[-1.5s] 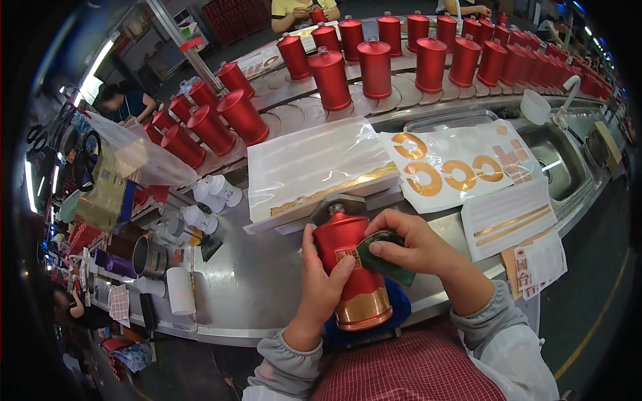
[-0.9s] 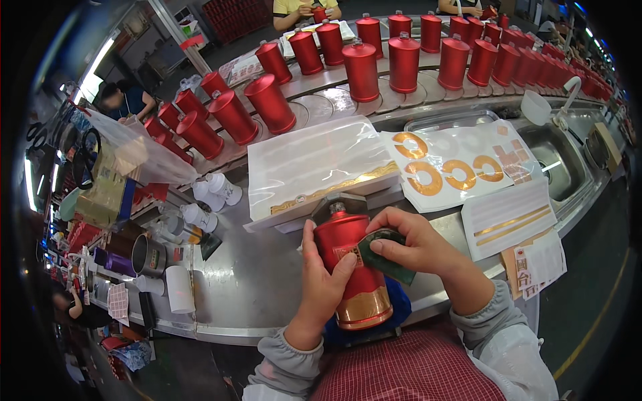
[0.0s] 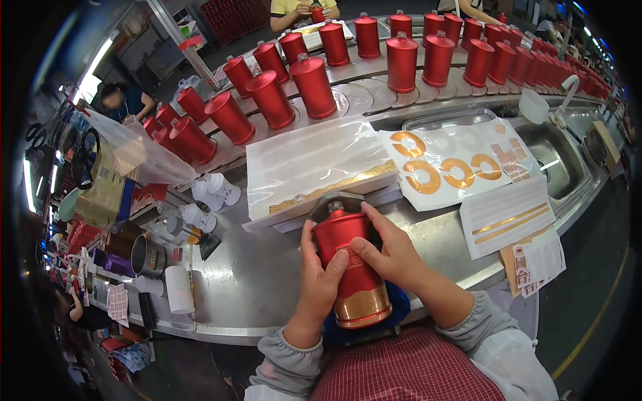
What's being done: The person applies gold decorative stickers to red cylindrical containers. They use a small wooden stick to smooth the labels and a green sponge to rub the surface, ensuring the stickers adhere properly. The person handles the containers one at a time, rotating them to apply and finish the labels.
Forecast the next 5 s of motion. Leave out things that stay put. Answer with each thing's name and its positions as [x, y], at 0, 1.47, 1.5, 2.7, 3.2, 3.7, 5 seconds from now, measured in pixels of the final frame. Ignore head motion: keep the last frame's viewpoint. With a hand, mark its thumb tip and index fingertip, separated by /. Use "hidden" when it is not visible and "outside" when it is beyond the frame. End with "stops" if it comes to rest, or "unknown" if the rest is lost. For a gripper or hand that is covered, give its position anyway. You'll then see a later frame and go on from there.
red cylindrical bottle with gold labels: [351, 267] [360, 268] [360, 269] [365, 270] [364, 272] [365, 274] [386, 258]
green smoothing pad: [375, 239] [387, 241] [387, 241] [393, 241] hidden hidden [430, 260]
left hand: [341, 251]/[313, 224] [343, 255]/[318, 225] [345, 256]/[318, 225] [359, 261]/[321, 226] [321, 254]/[322, 226] [313, 264]/[321, 234] [364, 194]/[377, 204]
right hand: [352, 245]/[366, 204] [363, 258]/[375, 206] [363, 259]/[375, 206] [370, 251]/[378, 206] [369, 296]/[364, 281] [376, 260]/[382, 248] [430, 273]/[417, 247]

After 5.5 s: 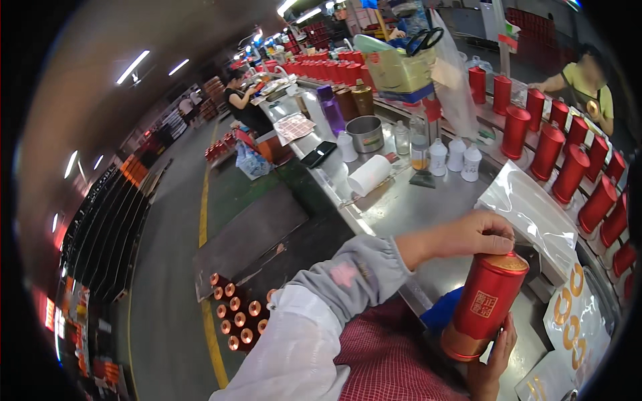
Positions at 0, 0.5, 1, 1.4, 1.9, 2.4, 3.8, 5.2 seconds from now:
red cylindrical bottle with gold labels: [485, 304] [331, 285] [277, 286] [250, 275] [257, 293] [262, 301] hidden hidden
red cylindrical bottle: hidden hidden hidden hidden hidden hidden [559, 159] [455, 235]
left hand: [510, 250]/[505, 249] [326, 277]/[322, 258] [280, 285]/[276, 285] [246, 276]/[242, 275] [253, 290]/[249, 292] [258, 300]/[254, 300] [397, 248]/[401, 245] [453, 260]/[450, 202]
right hand: [471, 344]/[504, 330] [417, 321]/[408, 295] [419, 254]/[416, 231] [411, 255]/[405, 229] [415, 265]/[408, 234] [410, 266]/[403, 234] [566, 137]/[571, 138] [458, 267]/[482, 232]

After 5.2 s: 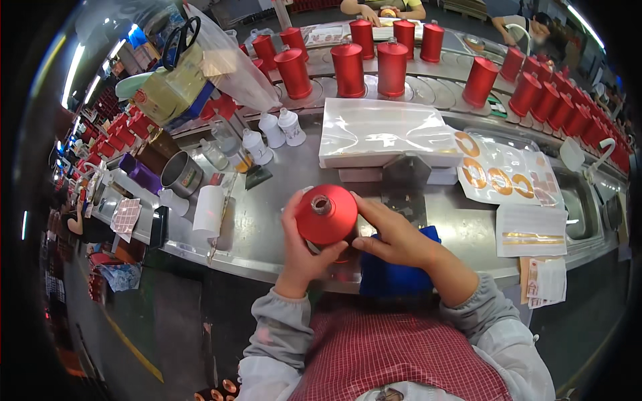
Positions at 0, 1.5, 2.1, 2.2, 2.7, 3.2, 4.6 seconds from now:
red cylindrical bottle: [327, 219] [331, 237] [320, 233] [315, 235] [298, 251] [302, 255] [340, 233]
gold ring sticker: [523, 185] [523, 185] [523, 185] [523, 185] [500, 161] [499, 151] [322, 220]
left hand: [345, 243]/[297, 192] [334, 280]/[287, 247] [332, 259]/[287, 208] [323, 257]/[282, 208] [308, 261]/[254, 225] [324, 263]/[263, 229] [344, 252]/[308, 213]
right hand: [355, 243]/[351, 193] [350, 249]/[354, 193] [383, 233]/[373, 204] [442, 206]/[434, 190] [502, 171]/[501, 161] [500, 147]/[504, 143] [352, 220]/[353, 231]

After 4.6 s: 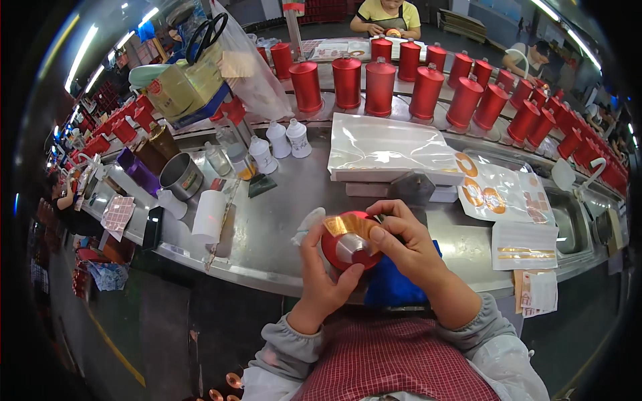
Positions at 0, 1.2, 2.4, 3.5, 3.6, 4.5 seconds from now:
red cylindrical bottle: [351, 247] [340, 237] [340, 237] [335, 236] stops
gold ring sticker: [350, 231] [341, 236] [334, 222] stops
left hand: [360, 265]/[324, 224] [317, 236]/[317, 230] [320, 245]/[314, 233] [325, 243]/[311, 214] [325, 244]/[312, 213] [319, 242]/[314, 211]
right hand: [373, 233]/[371, 244] [361, 255]/[363, 244] [350, 225]/[352, 232] [351, 236]/[358, 220] [352, 236]/[358, 220] [349, 236]/[353, 216]

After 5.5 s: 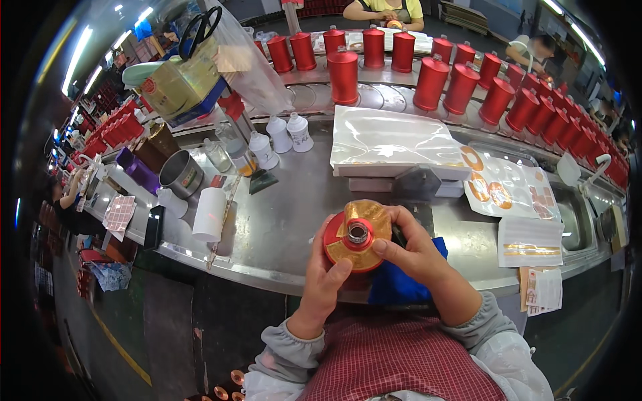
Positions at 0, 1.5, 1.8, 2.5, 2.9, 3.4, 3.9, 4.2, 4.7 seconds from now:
green smoothing pad: [398, 237] [398, 229] [399, 233] [402, 236] [399, 226] [398, 217] [394, 237] hidden hidden
left hand: [348, 259]/[335, 217] [392, 278]/[381, 267] [383, 273]/[383, 263] [361, 255]/[319, 219] [357, 250]/[323, 207] [367, 250]/[329, 209] [334, 236]/[328, 190] [320, 231]/[318, 197] [345, 252]/[328, 208]
right hand: [374, 245]/[376, 221] [376, 235]/[375, 223] [382, 234]/[376, 218] [375, 237]/[377, 220] [380, 228]/[369, 207] [374, 225]/[374, 214] [383, 252]/[379, 216] [385, 280]/[391, 225] [387, 287]/[387, 241]

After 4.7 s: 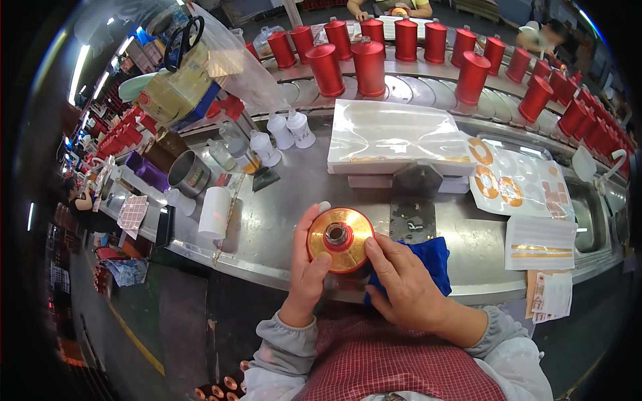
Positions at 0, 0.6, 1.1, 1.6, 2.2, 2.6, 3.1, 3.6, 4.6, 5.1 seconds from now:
green smoothing pad: hidden hidden hidden [369, 261] [382, 212] [370, 205] [362, 211] stops
left hand: [323, 252]/[314, 206] [327, 257]/[309, 216] [351, 289]/[321, 256] [364, 273]/[309, 227] [357, 276]/[293, 211] [356, 273]/[305, 209] [351, 284]/[294, 238] [328, 261]/[311, 215] [335, 256]/[313, 216] [339, 274]/[310, 219]
right hand: [374, 286]/[369, 241] [377, 283]/[369, 239] [377, 283]/[369, 239] [385, 275]/[380, 259] [377, 203]/[385, 182] [367, 188]/[370, 166] [360, 202]/[358, 184] stops

